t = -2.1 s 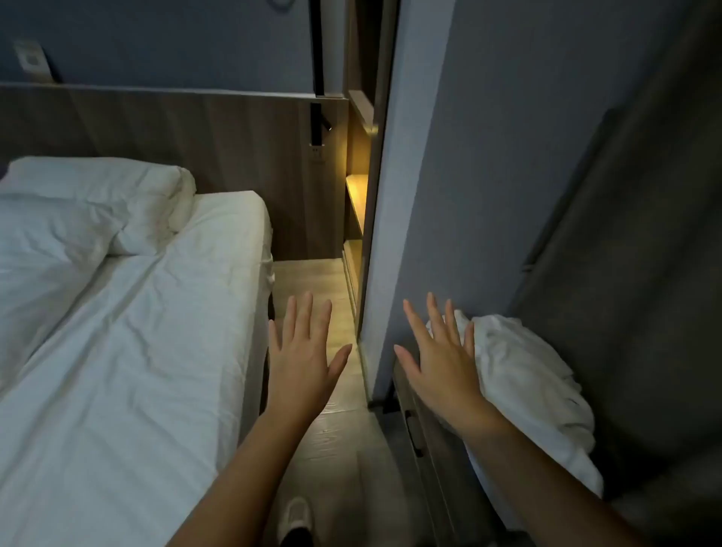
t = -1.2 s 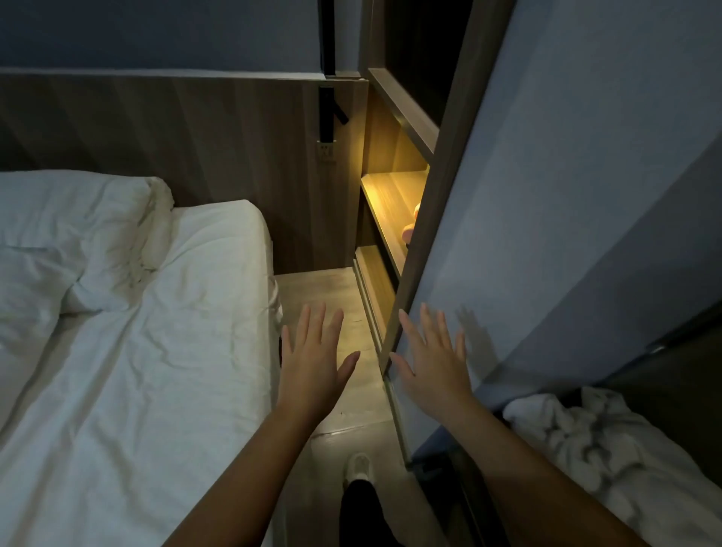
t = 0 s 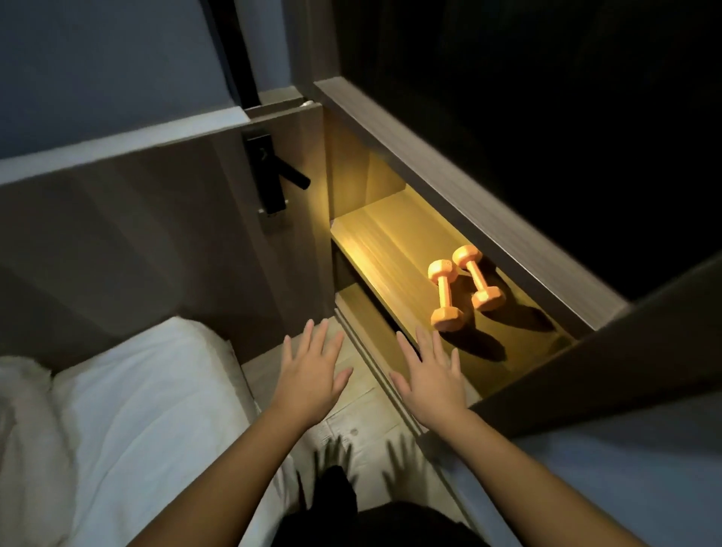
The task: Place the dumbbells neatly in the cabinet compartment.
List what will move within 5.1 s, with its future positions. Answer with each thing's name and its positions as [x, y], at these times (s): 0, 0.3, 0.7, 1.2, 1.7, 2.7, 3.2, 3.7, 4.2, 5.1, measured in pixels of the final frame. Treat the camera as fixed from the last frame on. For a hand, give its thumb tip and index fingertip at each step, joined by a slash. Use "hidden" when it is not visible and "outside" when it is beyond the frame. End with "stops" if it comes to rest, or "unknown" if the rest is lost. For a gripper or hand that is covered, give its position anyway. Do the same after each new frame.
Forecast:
peach dumbbell: [444, 294] [444, 294] [444, 294] [444, 294] [444, 294] [438, 290] [421, 275] [417, 264] [400, 241] [395, 226]
peach dumbbell: [477, 276] [477, 276] [477, 276] [477, 276] [477, 276] [470, 279] [456, 300] [448, 296] [425, 266] [424, 259]
left hand: [350, 361]/[340, 324] [359, 339]/[357, 305] [353, 316]/[363, 288] [326, 337]/[338, 313] [378, 320]/[391, 298] [436, 323]/[449, 305] [406, 299]/[426, 283] [401, 288]/[418, 270] [385, 261]/[396, 242] [386, 249]/[388, 228]
right hand: [391, 366]/[402, 326] [396, 351]/[410, 315] [392, 333]/[410, 307] [361, 362]/[380, 341] [414, 340]/[435, 321] [477, 312]/[490, 289] [438, 325]/[462, 306] [431, 315]/[452, 305] [413, 285]/[423, 272] [407, 281]/[417, 260]

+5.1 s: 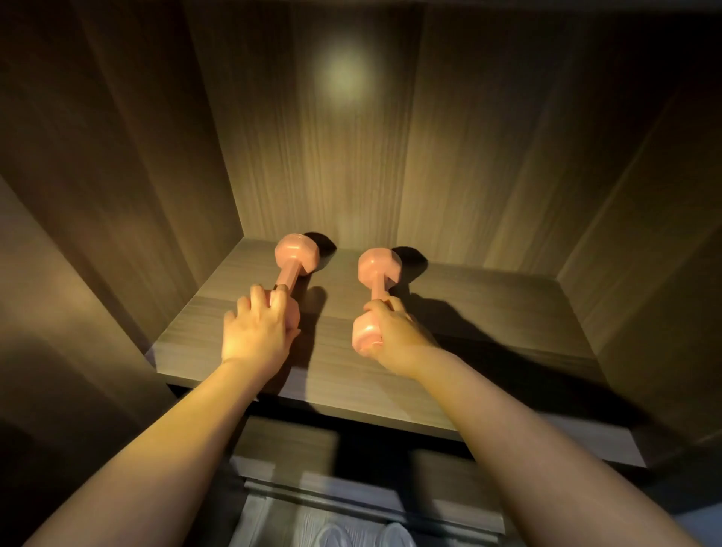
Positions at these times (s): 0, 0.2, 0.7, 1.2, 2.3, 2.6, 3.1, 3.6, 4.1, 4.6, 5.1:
peach dumbbell: [285, 281] [271, 271] [242, 254] [234, 251] stops
peach dumbbell: [378, 295] [367, 289] [357, 284] [354, 283] [339, 280] [288, 271] [270, 260] [272, 255] stops
left hand: [297, 327]/[278, 291] [281, 313]/[261, 277] [252, 285]/[231, 250] [233, 283]/[217, 248] [340, 316]/[341, 285] [288, 307]/[288, 281] [277, 303]/[259, 270] [278, 295]/[262, 262] [279, 292]/[264, 251] [275, 288]/[261, 248] [317, 386]/[282, 325]
right hand: [376, 351]/[363, 308] [361, 338]/[354, 302] [352, 331]/[344, 295] [349, 330]/[340, 293] [362, 342]/[362, 315] [329, 338]/[336, 309] [328, 339]/[337, 308] [327, 339]/[337, 308] [327, 339]/[337, 308] [328, 340]/[337, 309] [388, 411]/[393, 351]

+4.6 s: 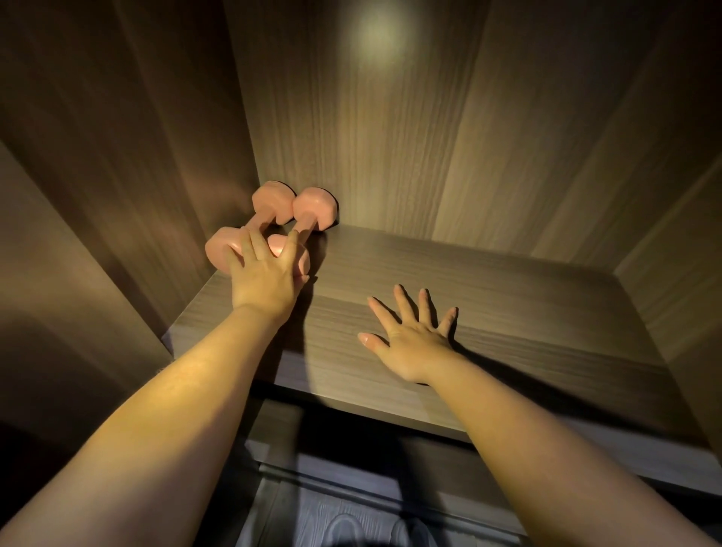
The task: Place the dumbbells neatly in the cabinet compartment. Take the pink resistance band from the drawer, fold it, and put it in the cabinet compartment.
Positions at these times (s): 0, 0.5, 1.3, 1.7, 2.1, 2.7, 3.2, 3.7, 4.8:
left hand: [303, 270]/[289, 225] [365, 392]/[324, 317] outside/[456, 449] unknown
right hand: [361, 330]/[370, 296] [448, 424]/[451, 352] outside/[513, 449] unknown

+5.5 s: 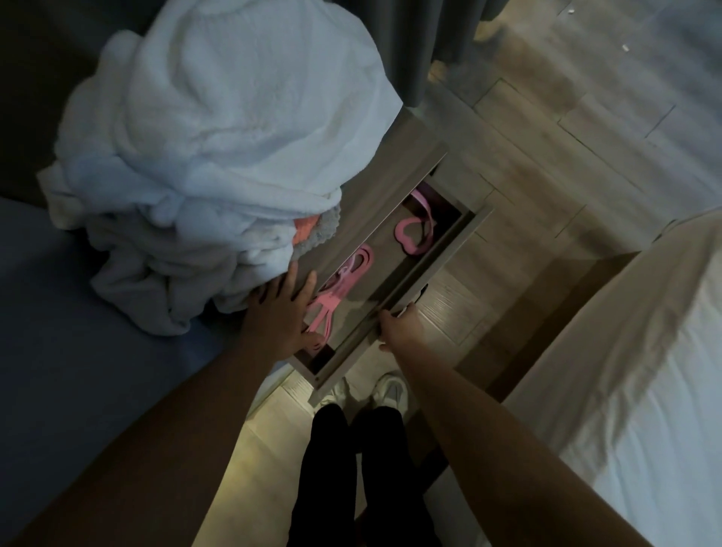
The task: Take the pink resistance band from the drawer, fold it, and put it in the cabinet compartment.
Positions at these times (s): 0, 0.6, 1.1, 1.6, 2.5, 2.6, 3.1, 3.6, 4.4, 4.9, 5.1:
wooden drawer with black handle: [400, 302] [445, 348] [459, 358] [458, 354] [458, 354] [458, 354] [458, 354] [458, 354] [458, 354] hidden hidden
pink resistance bands with heart-shaped handles: [422, 205] [422, 205] [422, 205] [441, 241] [449, 244] [459, 241] outside hidden hidden hidden hidden
left hand: [325, 339]/[312, 267] [332, 339]/[312, 268] [328, 335]/[312, 267] [395, 313]/[382, 265] [423, 277]/[420, 269] [425, 276]/[422, 270] [444, 318]/[447, 323] outside outside outside outside
right hand: [377, 309]/[392, 307] [429, 355]/[434, 350] [442, 366]/[447, 363] [450, 294]/[463, 256] [436, 265]/[442, 255] [441, 264]/[451, 260] [517, 283]/[519, 295] outside outside outside outside

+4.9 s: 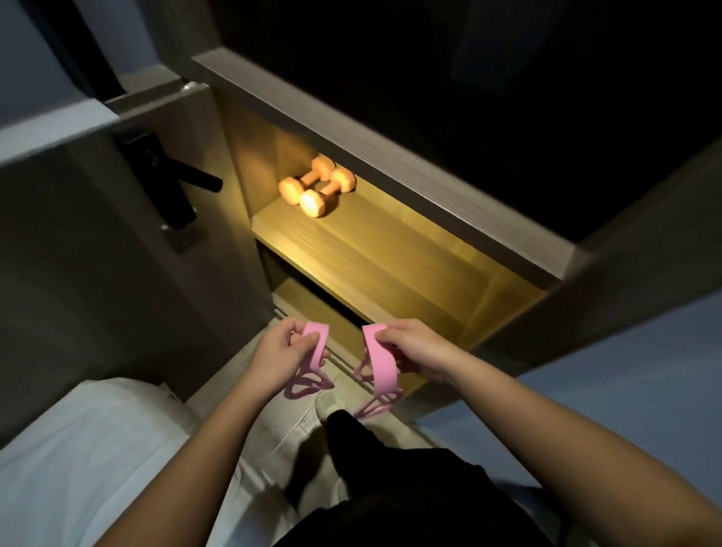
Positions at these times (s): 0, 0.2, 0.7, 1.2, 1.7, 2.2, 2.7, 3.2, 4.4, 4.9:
pink resistance bands with heart-shaped handles: [372, 352] [360, 305] [330, 275] [297, 339] [278, 391] [263, 390] [273, 377] [275, 364] [265, 361] [261, 367]
left hand: [315, 336]/[313, 343] [309, 292]/[306, 300] [284, 252]/[281, 259] [269, 313]/[275, 319] [251, 375]/[264, 372] [245, 381]/[248, 384] [256, 351]/[269, 376] [273, 324]/[287, 324] [267, 338]/[278, 347] [275, 333]/[273, 332]
right hand: [374, 335]/[369, 345] [363, 293]/[357, 301] [340, 267]/[330, 266] [305, 334]/[299, 329] [283, 382]/[283, 374] [267, 385]/[272, 377] [273, 374]/[272, 362] [267, 384]/[268, 376] [295, 329]/[291, 326] [287, 334]/[282, 322]

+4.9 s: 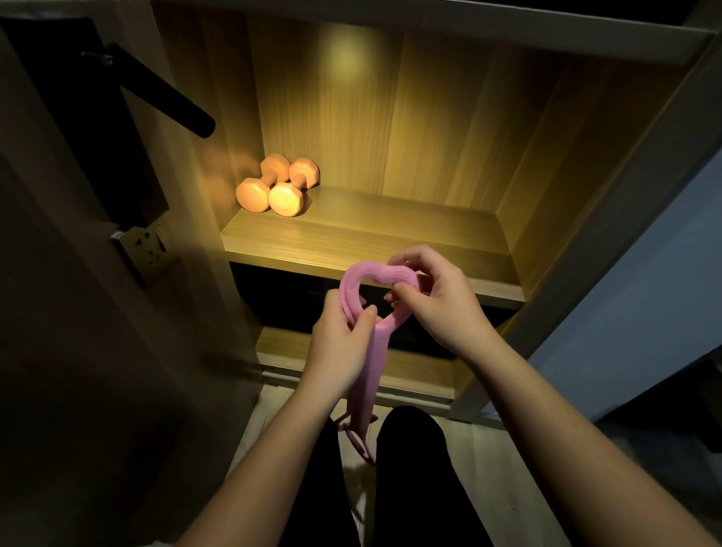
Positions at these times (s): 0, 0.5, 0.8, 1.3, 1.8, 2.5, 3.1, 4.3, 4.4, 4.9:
pink resistance bands with heart-shaped handles: [369, 367] [364, 345] [362, 346] [378, 340] [380, 332] [382, 268] [369, 304] [381, 336] [381, 337] [369, 377]
left hand: [369, 305]/[362, 307] [368, 280]/[375, 272] [370, 262]/[375, 256] [392, 251]/[399, 242] [408, 233]/[400, 216] [369, 290]/[357, 281] [307, 324]/[301, 320] [276, 328]/[277, 332] [274, 329]/[278, 334] [332, 329]/[336, 334]
right hand: [400, 284]/[389, 266] [401, 286]/[392, 261] [398, 272]/[386, 247] [406, 262]/[405, 249] [407, 231]/[407, 231] [466, 208]/[467, 216] [486, 276]/[487, 285] [500, 327]/[496, 332] [496, 326]/[492, 332] [416, 325]/[419, 330]

